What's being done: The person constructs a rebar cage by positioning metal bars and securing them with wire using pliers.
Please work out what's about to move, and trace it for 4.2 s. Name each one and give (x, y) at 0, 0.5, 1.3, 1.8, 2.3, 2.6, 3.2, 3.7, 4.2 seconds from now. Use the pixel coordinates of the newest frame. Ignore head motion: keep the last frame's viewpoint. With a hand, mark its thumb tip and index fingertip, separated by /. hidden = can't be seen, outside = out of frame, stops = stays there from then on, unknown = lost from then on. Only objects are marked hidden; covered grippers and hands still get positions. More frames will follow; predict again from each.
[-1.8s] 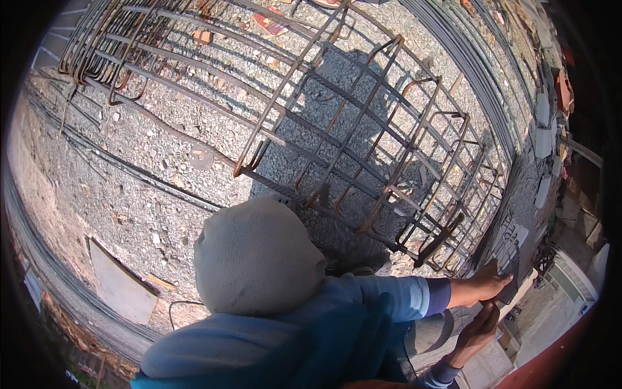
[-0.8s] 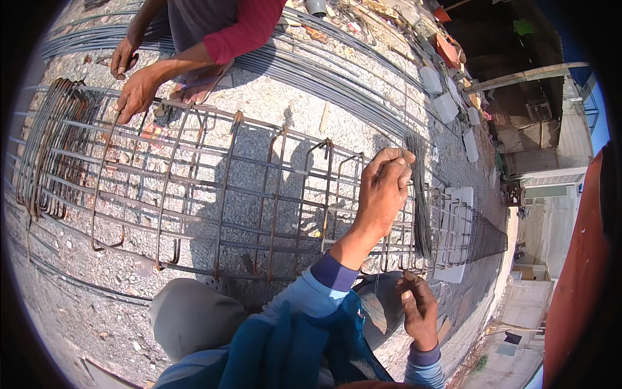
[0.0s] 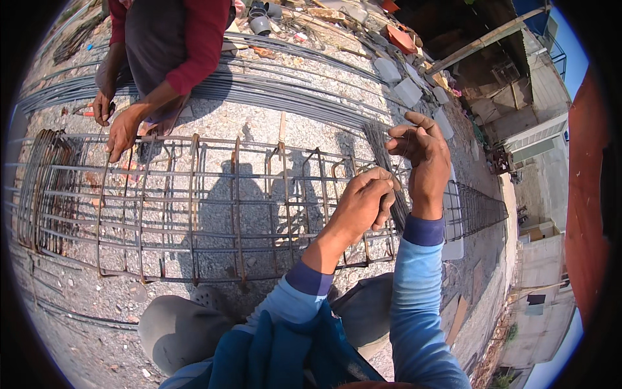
thin piece of tie wire: (397, 169) (364, 162) (317, 144) (324, 88) (338, 77) (345, 48) (283, 82) (213, 171) (210, 200)
left hand: (390, 182)/(397, 189) (361, 163)/(372, 164) (326, 148)/(330, 150) (311, 95)/(313, 94) (333, 32)/(342, 40) outside/(353, 3) (282, 59)/(291, 70) (199, 180)/(195, 179) (208, 214)/(199, 206)
right hand: (419, 132)/(404, 117) (371, 161)/(356, 124) (332, 133)/(310, 113) (334, 88)/(304, 84) (336, 92)/(322, 90) (345, 91)/(323, 80) (305, 96)/(293, 83) (240, 167)/(227, 163) (223, 196)/(216, 194)

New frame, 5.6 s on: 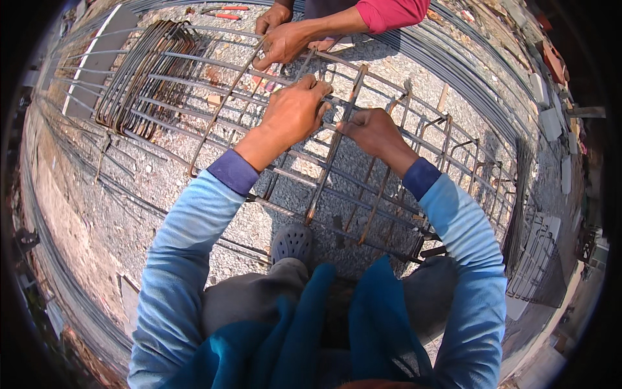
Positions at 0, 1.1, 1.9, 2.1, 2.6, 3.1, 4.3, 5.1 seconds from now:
thin piece of tie wire: (332, 117) (340, 126) (341, 126) (342, 122) (341, 120) (352, 123) (354, 118) hidden
left hand: (324, 103)/(322, 96) (329, 135)/(324, 132) (328, 136)/(321, 137) (335, 125)/(332, 112) (340, 128)/(327, 123) (344, 129)/(328, 127) (345, 126)/(329, 126) unknown
right hand: (336, 127)/(356, 139) (335, 128)/(351, 137) (338, 128)/(352, 136) (340, 130)/(351, 134) (345, 118)/(357, 134) (371, 125)/(375, 129) (366, 115)/(369, 117) (366, 100)/(369, 106)

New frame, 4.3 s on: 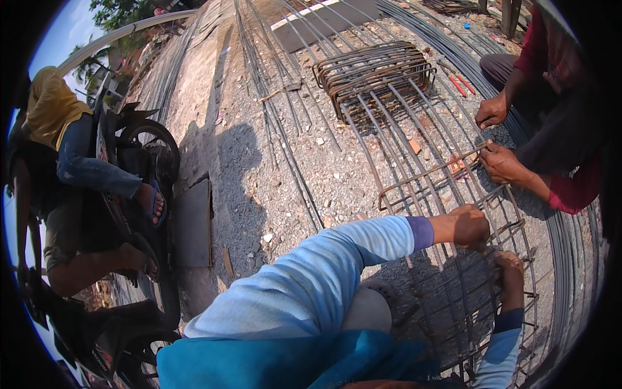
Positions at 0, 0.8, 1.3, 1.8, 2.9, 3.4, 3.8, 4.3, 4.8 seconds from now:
pliers with dark and orange handles: (475, 384) (475, 384) (475, 384) (475, 384) (475, 384) (475, 384) (475, 384) (447, 382) outside
thin piece of tie wire: (491, 251) hidden hidden hidden (466, 258) (437, 297) (416, 320) (387, 361) (375, 363)
left hand: (483, 252)/(473, 242) (109, 157)/(92, 145) (159, 318)/(153, 322) (305, 157)/(302, 142) (462, 250)/(464, 241) (434, 298)/(424, 309) (417, 331)/(413, 350) (388, 354)/(387, 366) (372, 362)/(375, 371)
right hand: (498, 255)/(499, 258) (504, 242)/(502, 248) (500, 249)/(498, 251) (467, 211)/(467, 208) (472, 269)/(476, 259) (450, 292)/(444, 294) (432, 309)/(432, 307) (445, 370)/(434, 380) outside

